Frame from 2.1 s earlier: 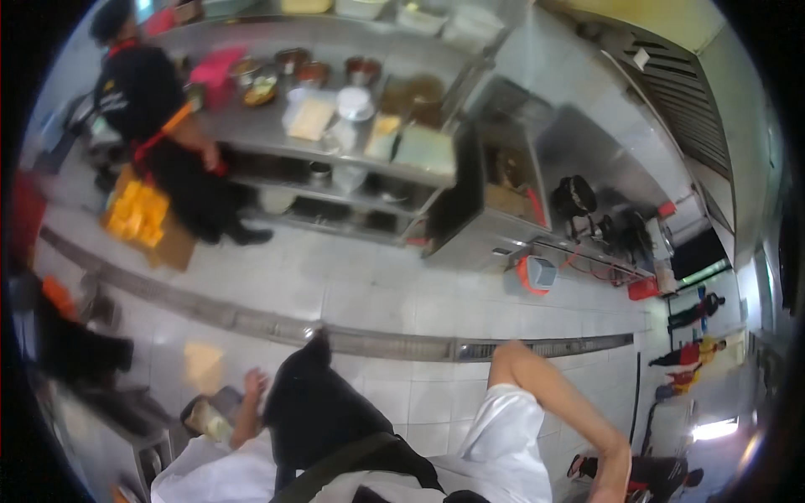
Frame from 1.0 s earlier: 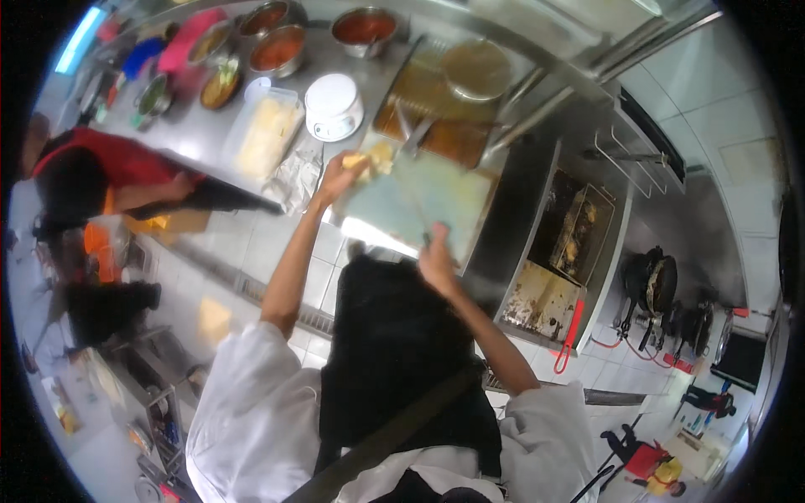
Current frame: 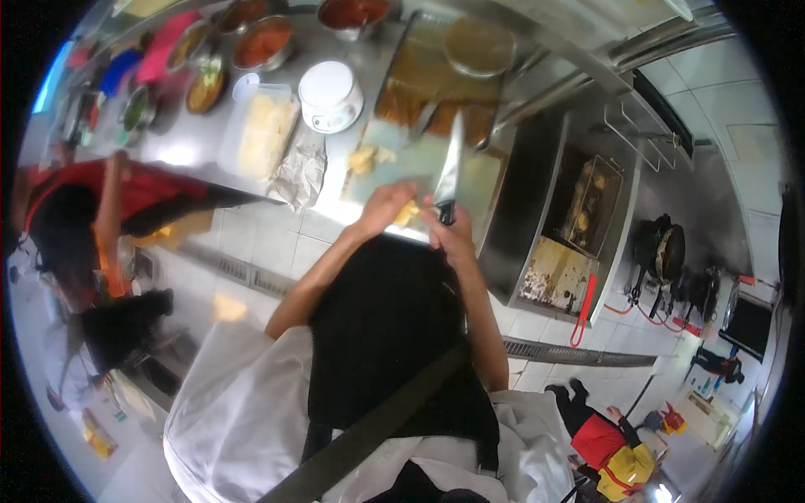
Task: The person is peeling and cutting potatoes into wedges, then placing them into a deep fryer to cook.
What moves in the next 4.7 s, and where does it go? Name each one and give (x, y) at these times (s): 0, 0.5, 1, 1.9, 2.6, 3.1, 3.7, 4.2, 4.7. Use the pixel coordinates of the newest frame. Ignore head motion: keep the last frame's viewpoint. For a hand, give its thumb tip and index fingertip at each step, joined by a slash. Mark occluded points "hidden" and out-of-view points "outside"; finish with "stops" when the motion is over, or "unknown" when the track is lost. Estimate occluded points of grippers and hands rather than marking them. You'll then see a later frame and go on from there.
black-handled kitchen knife: (450, 171) (373, 209) (294, 286) (237, 340) (212, 295) (209, 272) (226, 273) (211, 225) (289, 221)
pale yellow food chunk: (405, 213) (344, 226) (284, 362) (284, 410) (186, 326) (174, 299) (164, 322) (122, 346) (171, 264)
left hand: (413, 181)/(417, 198) (348, 205)/(355, 210) (287, 336)/(296, 330) (288, 384)/(285, 376) (197, 281)/(205, 265) (194, 242)/(212, 230) (186, 248)/(203, 241) (170, 231)/(200, 187) (260, 173)/(269, 163)
right hand: (425, 205)/(429, 202) (369, 228)/(377, 235) (322, 291)/(331, 283) (236, 337)/(242, 330) (235, 276)/(215, 256) (248, 257)/(226, 228) (271, 263)/(252, 239) (273, 244)/(265, 220) (320, 194)/(326, 210)

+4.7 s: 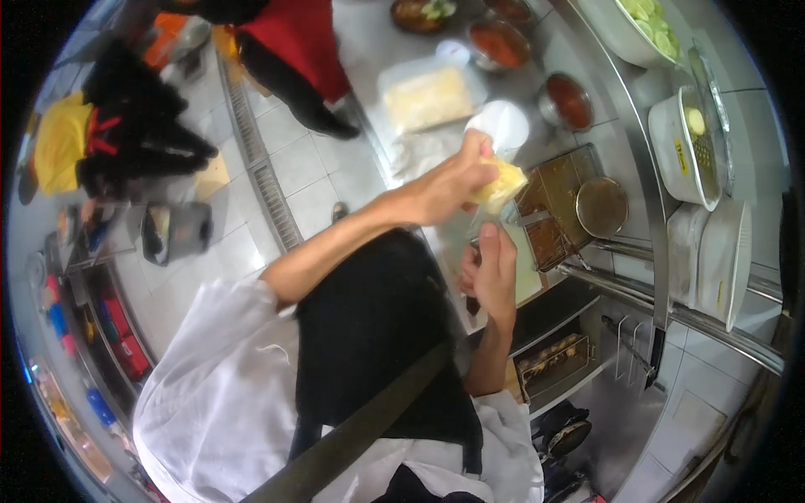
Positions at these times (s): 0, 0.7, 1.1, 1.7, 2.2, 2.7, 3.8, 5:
black-handled kitchen knife: (481, 220) (474, 188) (499, 162) (469, 145) (381, 132) (479, 190) (465, 294) (471, 290)
pale yellow food chunk: (499, 184) (486, 174) (493, 165) (454, 148) (376, 153) (469, 187) (485, 285) (489, 282)
left hand: (494, 164)/(488, 157) (487, 155)/(481, 166) (497, 165)/(489, 154) (458, 139)/(463, 133) (384, 134)/(399, 131) (467, 154)/(485, 166) (498, 257)/(518, 257) (502, 265)/(496, 262)
right hand: (495, 220)/(473, 226) (478, 197)/(461, 196) (473, 183)/(479, 182) (444, 177)/(457, 167) (402, 174)/(412, 146) (459, 233)/(481, 214) (433, 302)/(457, 296) (452, 288)/(458, 280)

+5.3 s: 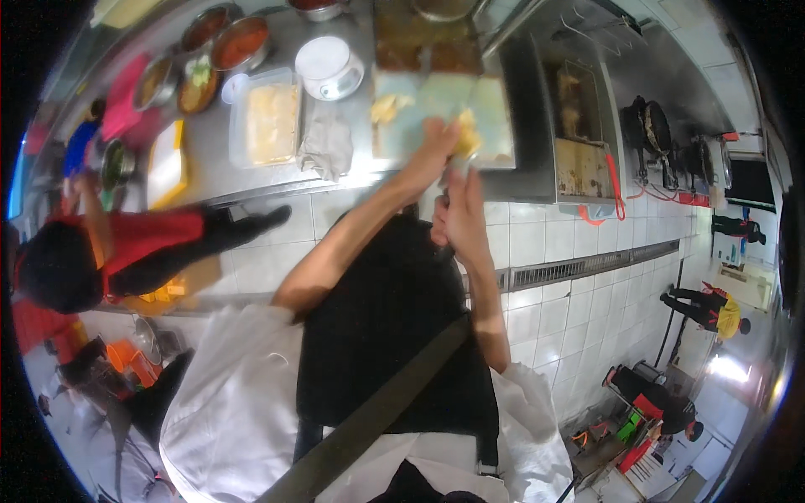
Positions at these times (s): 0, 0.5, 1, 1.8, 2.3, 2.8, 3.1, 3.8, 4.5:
black-handled kitchen knife: (464, 153) (464, 154) (460, 125) (476, 113) stops
pale yellow food chunk: (465, 133) (449, 125) (436, 117) stops
white plastic colander basket: outside outside outside outside hidden (353, 37) (313, 52) (329, 57) (324, 54)
left hand: (456, 120)/(451, 129) (461, 130)/(447, 115) (429, 115)/(423, 109) (461, 122)/(451, 107) (470, 127)/(475, 129) (374, 148)/(377, 133) (302, 106)/(299, 96) (319, 85)/(332, 87) outside
right hand: (456, 166)/(451, 167) (456, 160)/(470, 143) (471, 141)/(471, 128) outside unknown

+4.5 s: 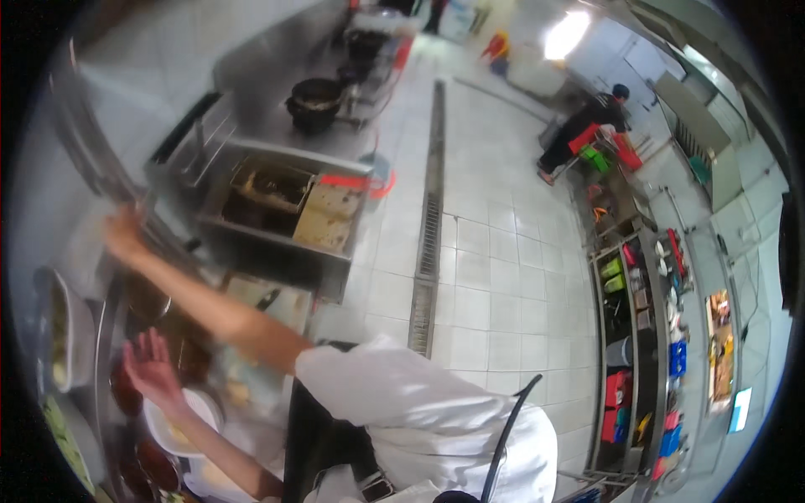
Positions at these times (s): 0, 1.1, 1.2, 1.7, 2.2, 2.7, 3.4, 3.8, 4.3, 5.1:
white plastic colander basket: (184, 420) (184, 420) (184, 420) (184, 420) (184, 420) (185, 405) (200, 399) (211, 373) stops
clear plastic food container: (94, 226) (308, 404) (301, 410) (296, 426) outside (239, 489) (242, 483) (238, 479) (234, 482) (235, 470)
clear plastic container lid: (91, 221) (299, 408) (292, 413) (290, 429) outside (236, 491) (240, 483) (236, 479) (233, 483) (235, 470)
yellow and white food slices: hidden (317, 388) (307, 392) (299, 411) outside (227, 483) (228, 478) (226, 475) (224, 481) hidden
left hand: (126, 356)/(129, 339) (295, 435)/(288, 425) (296, 442)/(295, 431) (310, 464)/(299, 458) outside (266, 502)/(268, 489) outside outside outside (254, 497)/outside
right hand: (99, 230)/(116, 206) (316, 361)/(301, 358) (298, 368)/(287, 365) (252, 393)/(239, 392) (233, 431)/(232, 429) (216, 398)/(215, 389) (252, 450)/(224, 441) (229, 365)/(217, 350) (268, 476)/(243, 491) outside/(212, 502)

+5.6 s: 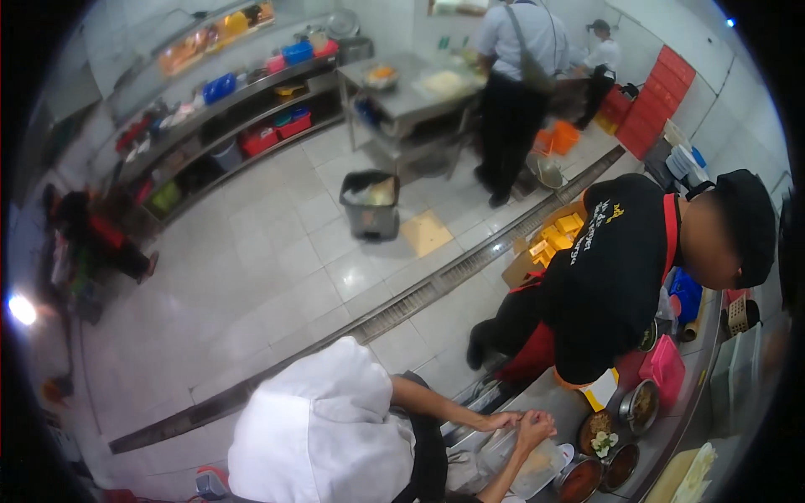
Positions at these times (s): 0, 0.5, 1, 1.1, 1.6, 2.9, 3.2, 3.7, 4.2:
clear plastic food container: (522, 459) (510, 434) (529, 459) (529, 456) stops
clear plastic container lid: (525, 456) (545, 467) outside outside outside stops
yellow and white food slices: hidden hidden (543, 451) (543, 451) (525, 445) (538, 447) (542, 443) (537, 444) (532, 445)
left hand: (518, 417)/(526, 420) (524, 404)/(531, 397) (521, 448)/(542, 444) (517, 447)/(536, 445) (509, 435)/(523, 435) (536, 429)/(542, 433) (541, 427)/(544, 435) (535, 437)/(544, 437) (538, 435)/(540, 432)
right hand: (534, 409)/(535, 414) (561, 439)/(553, 451) outside outside (535, 450)/(543, 443) (531, 440)/(525, 448) (532, 435)/(529, 440) (531, 442)/(527, 443) (535, 446)/(527, 446)

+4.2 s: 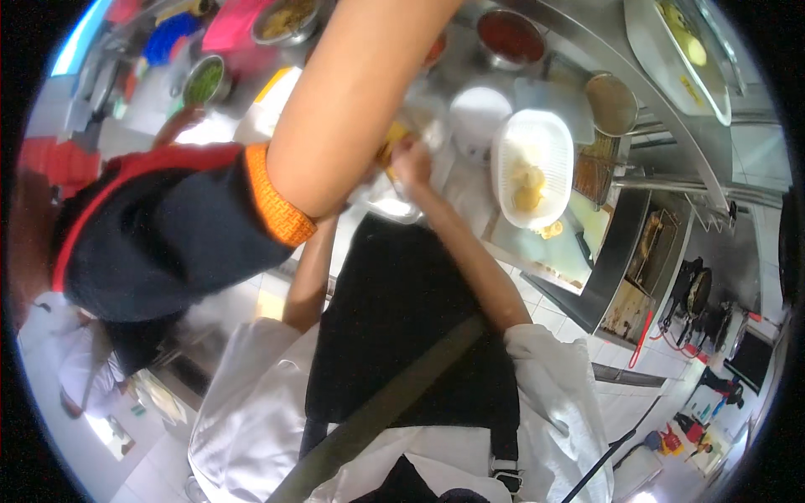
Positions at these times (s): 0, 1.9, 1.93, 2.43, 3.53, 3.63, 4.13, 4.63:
yellow and white food slices: (394, 141) (595, 230) (601, 231) (563, 208) (627, 258) (629, 257) (619, 249) (626, 261)
left hand: (376, 150)/(373, 143) (456, 185)/(457, 162) (484, 206)/(493, 188) (524, 225)/(532, 216) (613, 254)/(614, 237) (619, 254)/(622, 237) (609, 251)/(614, 236) (618, 260)/(626, 242)
right hand: (393, 136)/(399, 142) (594, 223)/(595, 209) (602, 228)/(601, 217) (594, 213)/(590, 208) (634, 252)/(640, 232) (633, 255)/(640, 237) (639, 247)/(636, 240) (627, 258)/(638, 243)

